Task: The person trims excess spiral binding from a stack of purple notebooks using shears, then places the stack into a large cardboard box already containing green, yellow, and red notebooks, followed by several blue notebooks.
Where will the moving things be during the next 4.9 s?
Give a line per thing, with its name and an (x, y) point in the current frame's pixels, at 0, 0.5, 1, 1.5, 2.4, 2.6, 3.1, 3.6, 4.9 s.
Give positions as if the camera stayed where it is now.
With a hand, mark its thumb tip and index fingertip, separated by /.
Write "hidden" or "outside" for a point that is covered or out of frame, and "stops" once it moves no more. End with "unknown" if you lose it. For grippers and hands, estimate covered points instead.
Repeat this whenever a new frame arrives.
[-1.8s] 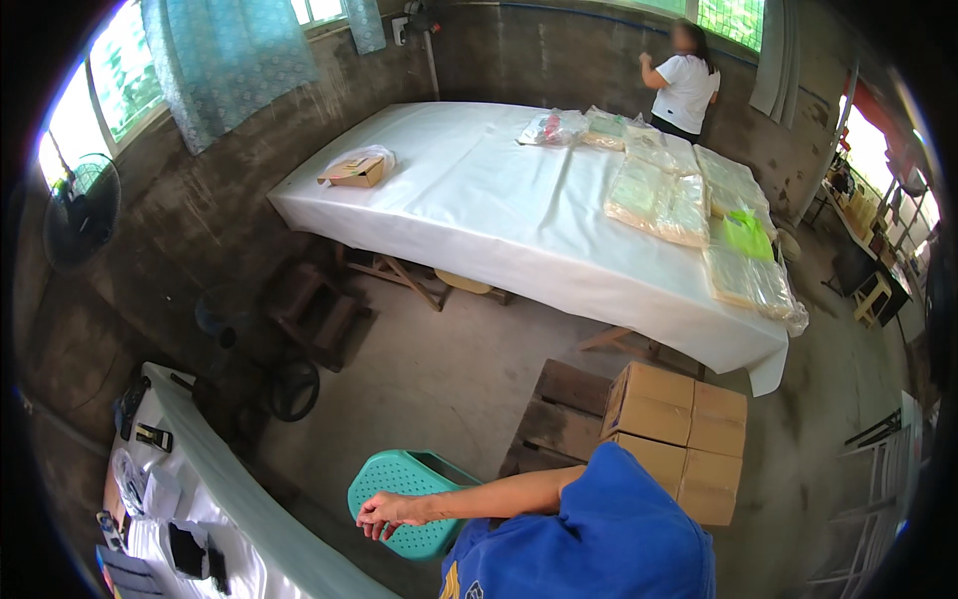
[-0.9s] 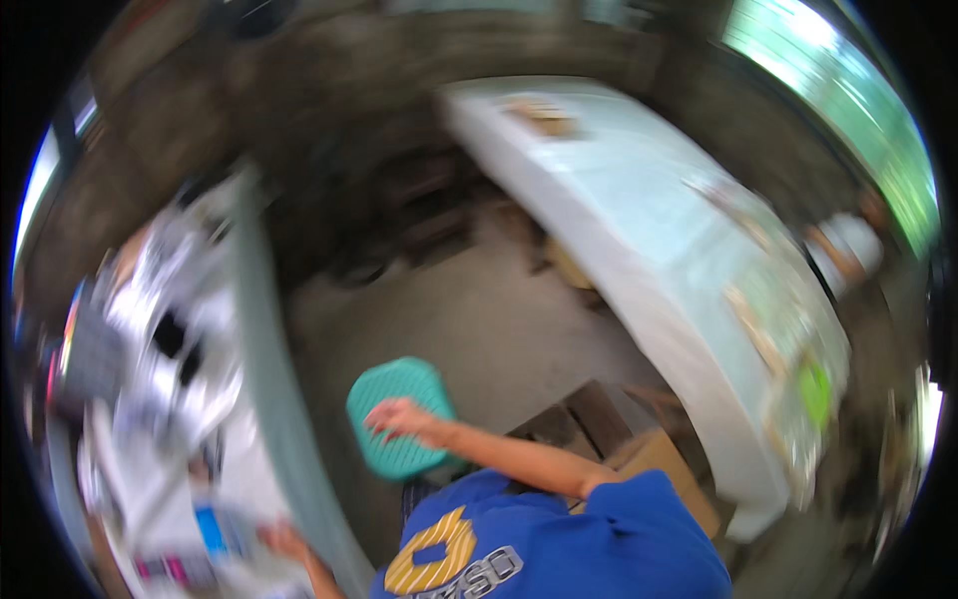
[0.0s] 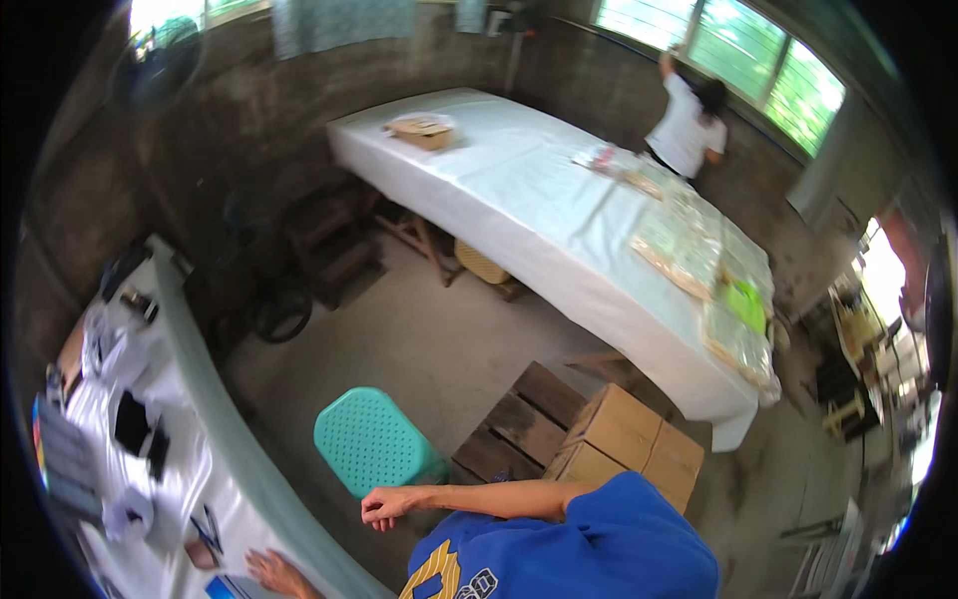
left hand: (270, 553)/(249, 553) (262, 557)/(246, 551) (255, 536)/(235, 530) (262, 552)/(241, 550) outside outside outside outside outside
right hand: (362, 516)/(369, 522) (350, 497)/(354, 504) (355, 495)/(357, 500) (347, 500)/(352, 504) (345, 590)/(355, 592) outside outside outside outside

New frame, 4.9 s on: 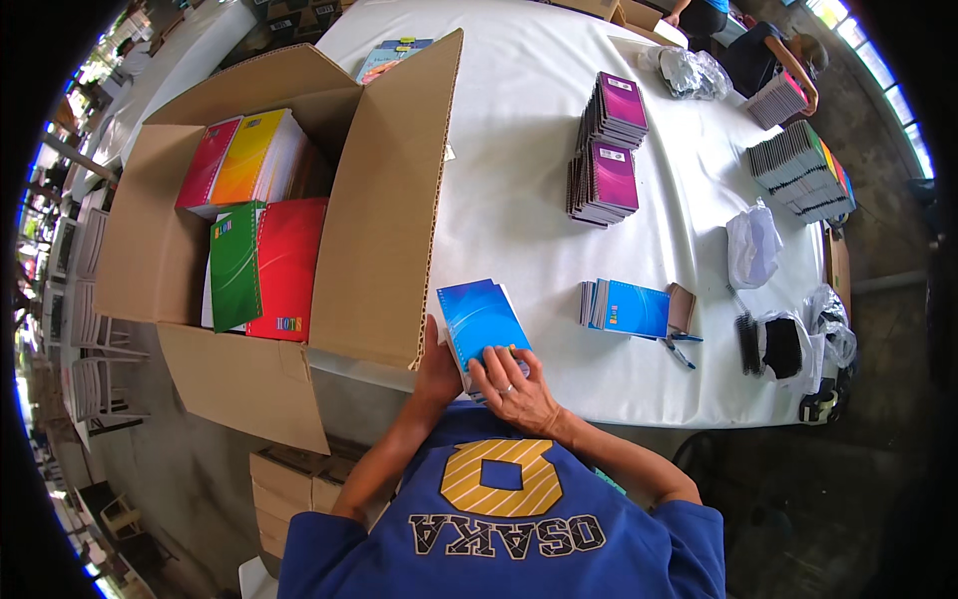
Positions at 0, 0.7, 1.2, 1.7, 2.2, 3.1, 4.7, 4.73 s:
stack of blue spiral notebooks: (484, 329) (466, 343) (495, 390) (524, 313) (535, 289) hidden hidden hidden
stack of blue spiral notebooks: hidden hidden hidden hidden hidden (278, 186) (400, 201) (398, 202)
left hand: (428, 318)/(483, 318) (440, 317)/(486, 314) (466, 331)/(498, 305) (437, 293)/(472, 289) (521, 281)/(481, 247) (246, 280)/(207, 226) (244, 299)/(221, 238) (244, 299)/(222, 239)
right hand: (487, 386)/(474, 360) (483, 404)/(449, 399) (512, 391)/(525, 323) (558, 307)/(545, 307) (562, 339)/(557, 338) (326, 140)/(315, 143) (367, 197)/(372, 198) (367, 198)/(373, 199)

